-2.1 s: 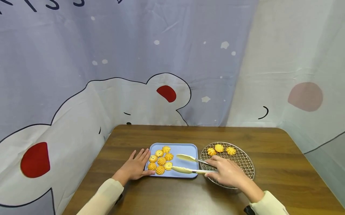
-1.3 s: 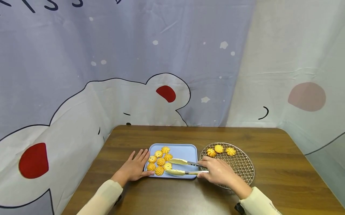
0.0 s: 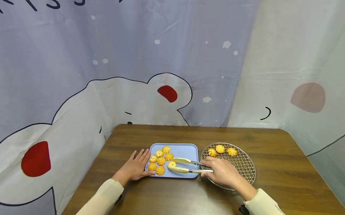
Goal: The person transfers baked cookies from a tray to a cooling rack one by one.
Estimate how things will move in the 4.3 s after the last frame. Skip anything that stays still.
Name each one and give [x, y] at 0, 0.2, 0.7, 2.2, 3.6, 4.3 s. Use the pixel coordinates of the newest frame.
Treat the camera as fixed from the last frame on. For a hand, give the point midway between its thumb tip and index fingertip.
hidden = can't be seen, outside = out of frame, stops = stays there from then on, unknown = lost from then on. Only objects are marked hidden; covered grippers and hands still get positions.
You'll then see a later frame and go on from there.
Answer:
metal tongs with cream tips: [194, 167] [196, 168] [201, 168] [223, 169] [231, 168] [228, 166]
pale cookie with chocolate chips: [172, 165] [174, 165] [178, 165] [200, 160] [209, 158] [209, 159]
right hand: [198, 167] [199, 168] [206, 170] [229, 172] [236, 172] [233, 170]

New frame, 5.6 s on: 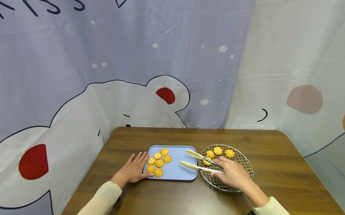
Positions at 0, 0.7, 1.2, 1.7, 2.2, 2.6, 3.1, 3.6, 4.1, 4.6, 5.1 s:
metal tongs with cream tips: [205, 164] [194, 164] [189, 162] [188, 162] [190, 161] [194, 161] [200, 161] [211, 165] [219, 168] [231, 170] [239, 171]
golden star-shaped cookie: [168, 159] [168, 159] [168, 159] [167, 159] [168, 158] [173, 157] [178, 156] [188, 158] [196, 159] [209, 160] [216, 160]
right hand: [209, 165] [197, 165] [191, 163] [190, 162] [192, 161] [196, 162] [204, 163] [217, 168] [225, 171] [237, 176] [244, 177]

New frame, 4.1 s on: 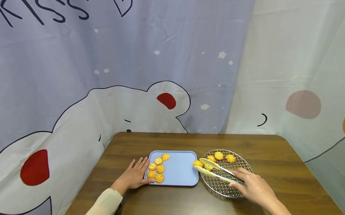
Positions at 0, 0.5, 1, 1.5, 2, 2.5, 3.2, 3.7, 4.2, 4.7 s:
metal tongs with cream tips: [221, 173] [232, 176] [241, 177] [243, 176] [243, 176] [243, 176] [223, 170] [208, 167] [192, 164] [188, 162]
golden star-shaped cookie: [198, 164] [210, 166] [217, 165] [220, 165] stops
right hand: [227, 176] [239, 181] [246, 182] [248, 182] [248, 181] [248, 181] [227, 171] [213, 168] [196, 164] [189, 162]

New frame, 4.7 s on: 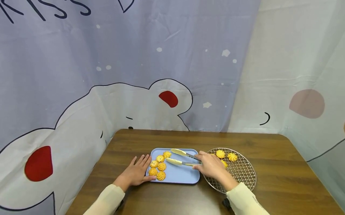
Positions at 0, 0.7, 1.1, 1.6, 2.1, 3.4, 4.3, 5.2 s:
metal tongs with cream tips: [189, 160] [188, 158] [188, 158] [189, 159] [189, 158] [192, 158] [197, 163] [214, 172]
golden star-shaped cookie: [167, 155] [167, 155] [167, 154] [169, 155] [169, 155] [172, 154] [176, 158] [191, 164]
right hand: [191, 161] [189, 158] [189, 158] [191, 160] [190, 158] [193, 159] [201, 164] [220, 175]

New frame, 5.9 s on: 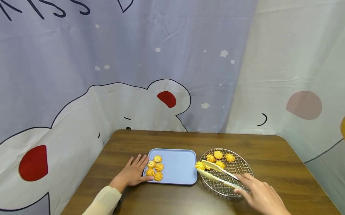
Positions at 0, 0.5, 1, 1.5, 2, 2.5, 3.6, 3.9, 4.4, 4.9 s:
metal tongs with cream tips: [225, 177] [236, 181] [243, 183] [252, 182] [255, 178] [255, 178] [228, 167] [219, 165] [196, 160] [185, 157]
golden star-shaped cookie: [201, 166] [212, 168] [218, 169] [228, 166] [232, 165] stops
right hand: [231, 182] [242, 186] [248, 188] [257, 187] [259, 183] [259, 183] [235, 171] [224, 168] [201, 161] [187, 157]

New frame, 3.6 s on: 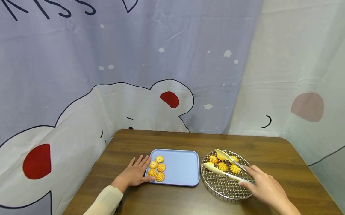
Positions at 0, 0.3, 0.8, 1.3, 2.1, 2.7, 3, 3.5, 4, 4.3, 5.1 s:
metal tongs with cream tips: [231, 170] [222, 167] [199, 161] [187, 158] [183, 157] [182, 155] [181, 155] [181, 155] [180, 155] [181, 154] [192, 158]
pale cookie with chocolate chips: [160, 159] [160, 159] [160, 159] [160, 159] [160, 159] [159, 157] [159, 157] [159, 157] [159, 157] [161, 155] [171, 156]
right hand: [238, 173] [227, 170] [203, 163] [190, 159] [184, 157] [183, 155] [182, 155] [182, 155] [181, 155] [182, 155] [195, 158]

